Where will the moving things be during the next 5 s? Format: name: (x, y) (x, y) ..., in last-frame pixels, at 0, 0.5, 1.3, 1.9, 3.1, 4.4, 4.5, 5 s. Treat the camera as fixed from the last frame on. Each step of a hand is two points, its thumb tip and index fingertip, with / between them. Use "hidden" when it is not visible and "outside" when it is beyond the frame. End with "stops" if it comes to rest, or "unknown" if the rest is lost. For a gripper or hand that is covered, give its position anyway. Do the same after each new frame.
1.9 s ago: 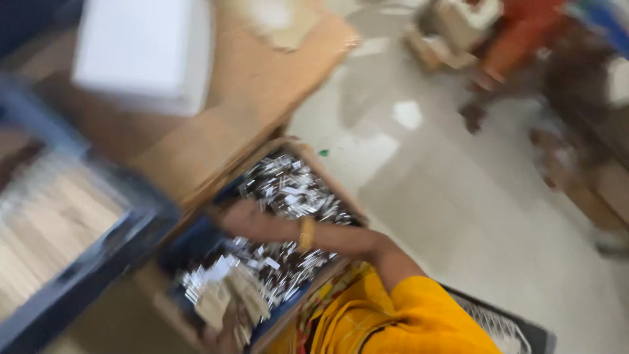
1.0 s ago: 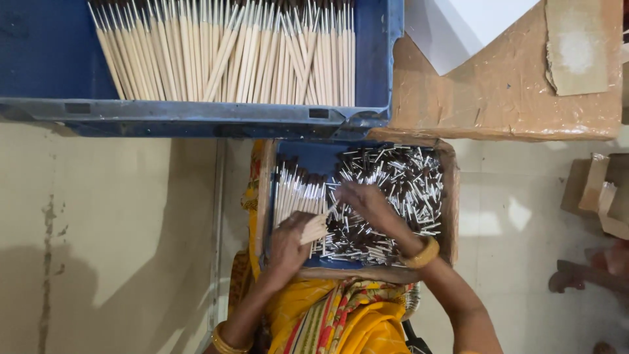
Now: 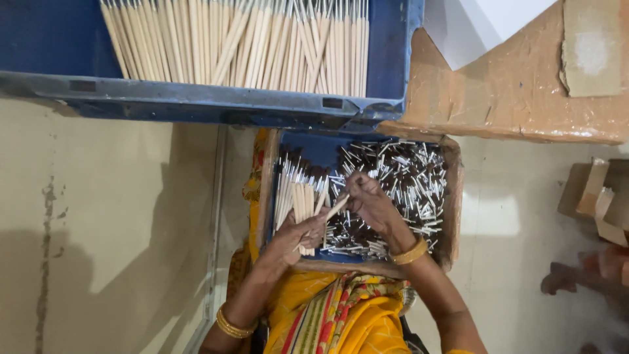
bunch of bare wooden handles: (305, 210) (316, 223) (296, 210) (295, 211) (296, 214) (300, 213) stops
left hand: (322, 217)/(329, 211) (319, 223)/(322, 217) (299, 217)/(293, 197) (314, 211)/(320, 201) (309, 216)/(314, 215) (315, 215)/(323, 211) stops
right hand: (349, 187)/(351, 189) (342, 192)/(339, 196) (348, 173)/(345, 162) (362, 167)/(363, 163) (348, 171)/(348, 164) (350, 179)/(344, 179) (348, 181)/(344, 181) (350, 181)/(347, 185)

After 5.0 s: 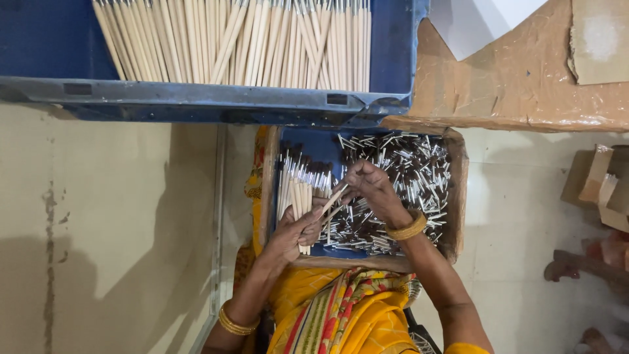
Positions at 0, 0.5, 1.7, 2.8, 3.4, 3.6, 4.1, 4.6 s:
bunch of bare wooden handles: (303, 206) (316, 217) (319, 211) (321, 214) (317, 203) (312, 206) (307, 200) (309, 201)
left hand: (318, 212)/(325, 206) (312, 216)/(313, 203) (315, 215)/(317, 208) (334, 220)/(338, 208) (322, 216)/(326, 199) (322, 215)/(325, 200) (318, 212)/(326, 201) (317, 216)/(326, 206)
right hand: (352, 175)/(349, 179) (333, 170)/(334, 171) (339, 185)/(337, 189) (494, 273)/(507, 284) (531, 275)/(549, 284) (560, 294)/(573, 305) (425, 211)/(418, 208) (409, 218)/(399, 216)

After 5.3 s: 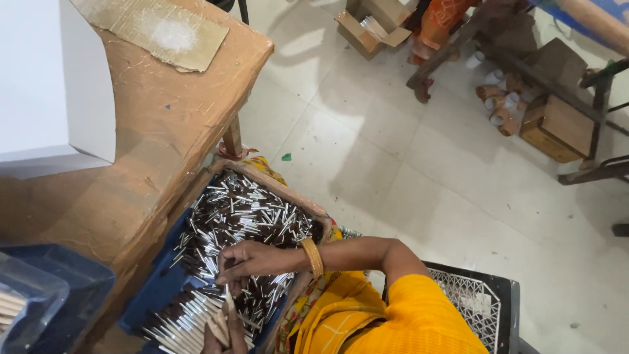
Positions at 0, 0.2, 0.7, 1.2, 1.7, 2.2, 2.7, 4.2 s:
bunch of bare wooden handles: (219, 328) (218, 325) (230, 329) (220, 335) outside (212, 334) (228, 346) (209, 341)
left hand: (230, 320)/(227, 308) (226, 322)/(226, 309) (229, 334)/(215, 327) (225, 337)/(224, 330) (210, 340)/(205, 324) (224, 318)/(222, 308) (233, 341)/(233, 333) (217, 336)/(212, 317)
right hand: (221, 280)/(225, 281) (218, 286)/(217, 290) (226, 261)/(210, 255) (189, 273)/(200, 264) (188, 283)/(181, 281) (204, 289)/(204, 289) (181, 275)/(174, 273) (194, 280)/(188, 278)

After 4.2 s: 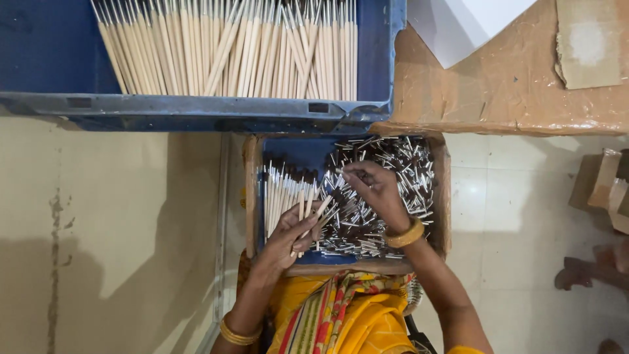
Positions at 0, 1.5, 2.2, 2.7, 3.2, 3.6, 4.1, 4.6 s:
bunch of bare wooden handles: (304, 212) (308, 217) (303, 210) (309, 211) (313, 212) (317, 213) (307, 206) (310, 218)
left hand: (312, 218)/(320, 205) (308, 222)/(309, 212) (307, 214)/(316, 200) (317, 215)/(323, 202) (322, 213)/(329, 203) (322, 216)/(333, 208) (303, 213)/(304, 202) (308, 215)/(318, 210)
right hand: (348, 177)/(345, 170) (331, 185)/(331, 189) (347, 161)/(347, 163) (349, 183)/(347, 186) (339, 199)/(335, 196) (354, 183)/(349, 184) (333, 171)/(343, 178) (334, 182)/(334, 181)

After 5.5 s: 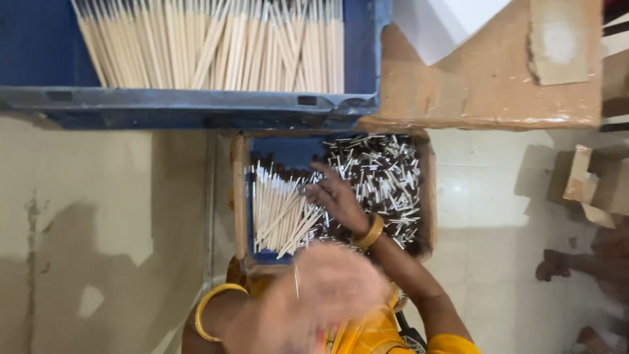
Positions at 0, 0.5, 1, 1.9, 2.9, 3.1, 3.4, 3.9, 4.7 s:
bundle of wooden paintbrushes: (280, 209) (280, 209) (280, 209) (281, 181) (278, 186) (308, 207) (328, 247) (322, 243) (337, 245)
right hand: (313, 188)/(310, 179) (316, 188)/(315, 166) (320, 187)/(318, 167) (332, 170)/(332, 152) (327, 174)/(325, 156) (339, 160)/(327, 148) (335, 192)/(310, 198) (334, 245)/(343, 205) (349, 244)/(353, 220)

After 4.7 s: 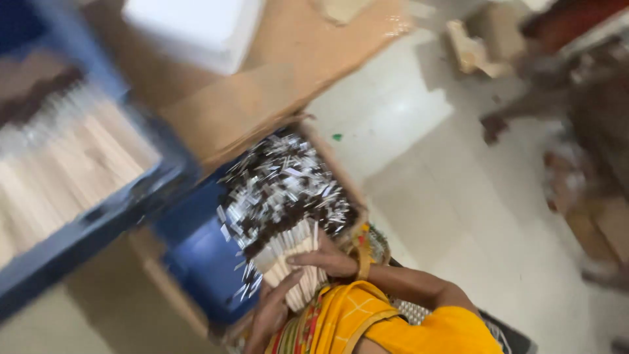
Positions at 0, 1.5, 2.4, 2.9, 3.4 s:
bundle of wooden paintbrushes: (292, 264) (313, 266) (311, 269) (244, 233) outside
left hand: (297, 274)/(292, 254) (322, 287)/(324, 275) (322, 290)/(320, 275) (272, 266)/(259, 229) outside
right hand: (290, 261)/(283, 237) (307, 258)/(291, 252) (301, 252)/(295, 254) (329, 187)/(339, 160) (326, 190)/(339, 161)

